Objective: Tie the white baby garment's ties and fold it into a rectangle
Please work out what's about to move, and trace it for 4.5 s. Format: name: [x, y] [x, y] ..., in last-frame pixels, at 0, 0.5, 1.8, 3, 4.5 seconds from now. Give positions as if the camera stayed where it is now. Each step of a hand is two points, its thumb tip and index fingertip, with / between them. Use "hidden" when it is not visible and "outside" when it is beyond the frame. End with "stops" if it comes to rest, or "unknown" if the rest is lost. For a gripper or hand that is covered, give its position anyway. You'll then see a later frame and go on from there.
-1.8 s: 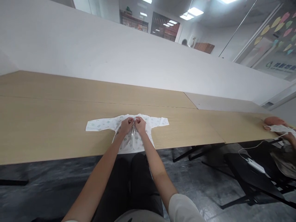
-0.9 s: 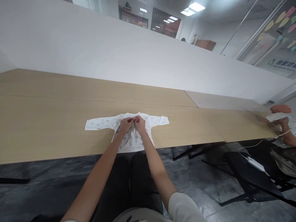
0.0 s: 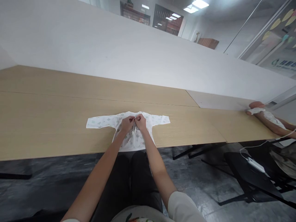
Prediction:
left hand: [134, 119]/[135, 118] [133, 118]/[134, 118] [133, 119]/[135, 117] [133, 125]/[133, 124] [135, 124]/[136, 124]
right hand: [136, 120]/[137, 119] [136, 119]/[135, 119] [137, 118]/[134, 120] [137, 126]/[136, 127] [138, 124]/[136, 127]

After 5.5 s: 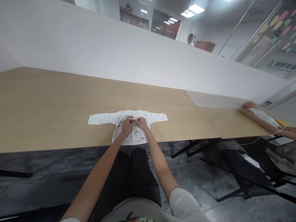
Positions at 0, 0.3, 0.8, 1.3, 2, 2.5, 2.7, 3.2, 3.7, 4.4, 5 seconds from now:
left hand: [132, 121]/[133, 118] [132, 120]/[132, 118] [130, 129]/[132, 129] [133, 128]/[134, 128] [134, 127]/[135, 127] [133, 128]/[134, 126] [133, 127]/[134, 125] [132, 128]/[134, 125] [132, 128]/[133, 126] [123, 115]/[123, 116] [122, 110]/[120, 110]
right hand: [136, 121]/[137, 124] [138, 121]/[137, 123] [133, 129]/[134, 129] [137, 128]/[136, 130] [137, 128]/[135, 129] [136, 128]/[134, 127] [136, 129]/[133, 128] [136, 129]/[134, 127] [136, 129]/[133, 128] [147, 115]/[146, 113] [145, 111]/[148, 113]

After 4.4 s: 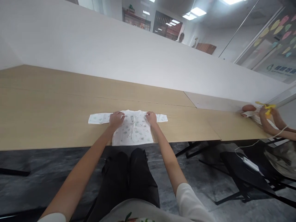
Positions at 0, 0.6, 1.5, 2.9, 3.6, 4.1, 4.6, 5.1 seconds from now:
white patterned baby shirt: [133, 128] [133, 127] [134, 107] [133, 126] stops
left hand: [123, 116]/[124, 116] [123, 111]/[120, 110] [116, 107]/[113, 108] [123, 132]/[124, 126] [131, 138]/[134, 132] [130, 127]/[128, 121] [128, 129]/[132, 125] [128, 131]/[130, 128]
right hand: [147, 116]/[146, 114] [146, 112]/[148, 114] [152, 110]/[156, 113] [154, 131]/[153, 128] [164, 122]/[164, 120] [134, 134]/[135, 129] [145, 133]/[146, 130] [144, 130]/[146, 124]

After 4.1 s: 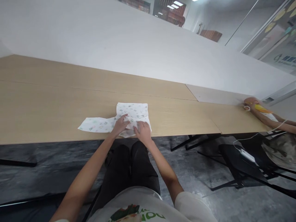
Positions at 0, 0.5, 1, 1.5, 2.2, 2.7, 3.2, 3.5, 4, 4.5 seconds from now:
left hand: [130, 121]/[128, 115] [129, 122]/[132, 119] [129, 125]/[131, 122] [110, 121]/[109, 118] [114, 116]/[111, 111] [121, 130]/[126, 122] [120, 132]/[126, 126] [124, 122]/[127, 121] [124, 125]/[127, 119] [124, 126]/[128, 121]
right hand: [134, 127]/[136, 123] [146, 127]/[146, 124] [145, 123]/[146, 118] [145, 124]/[147, 118] [129, 117]/[127, 119] [134, 118]/[134, 120] [139, 123]/[139, 115] [139, 119]/[137, 118] [137, 119]/[137, 118] [138, 117]/[138, 118]

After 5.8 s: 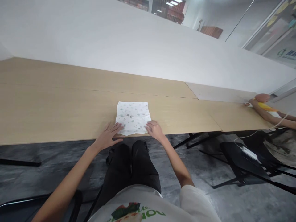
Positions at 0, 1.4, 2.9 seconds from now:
left hand: [122, 137]/[125, 127] [120, 114]/[117, 108] [125, 118]/[125, 113]
right hand: [146, 127]/[144, 125] [151, 113]/[150, 108] [146, 117]/[146, 112]

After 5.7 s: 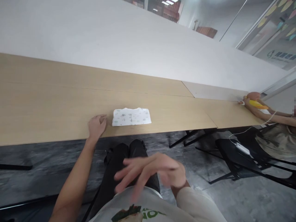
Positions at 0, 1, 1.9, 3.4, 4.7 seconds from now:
left hand: [105, 118]/[105, 116] [118, 113]/[117, 110] [119, 107]/[118, 108] [109, 109]/[110, 105] [131, 108]/[131, 108]
right hand: [149, 177]/[142, 199] [135, 158]/[140, 148] [144, 107]/[142, 108] [148, 104]/[150, 108] [133, 107]/[132, 108]

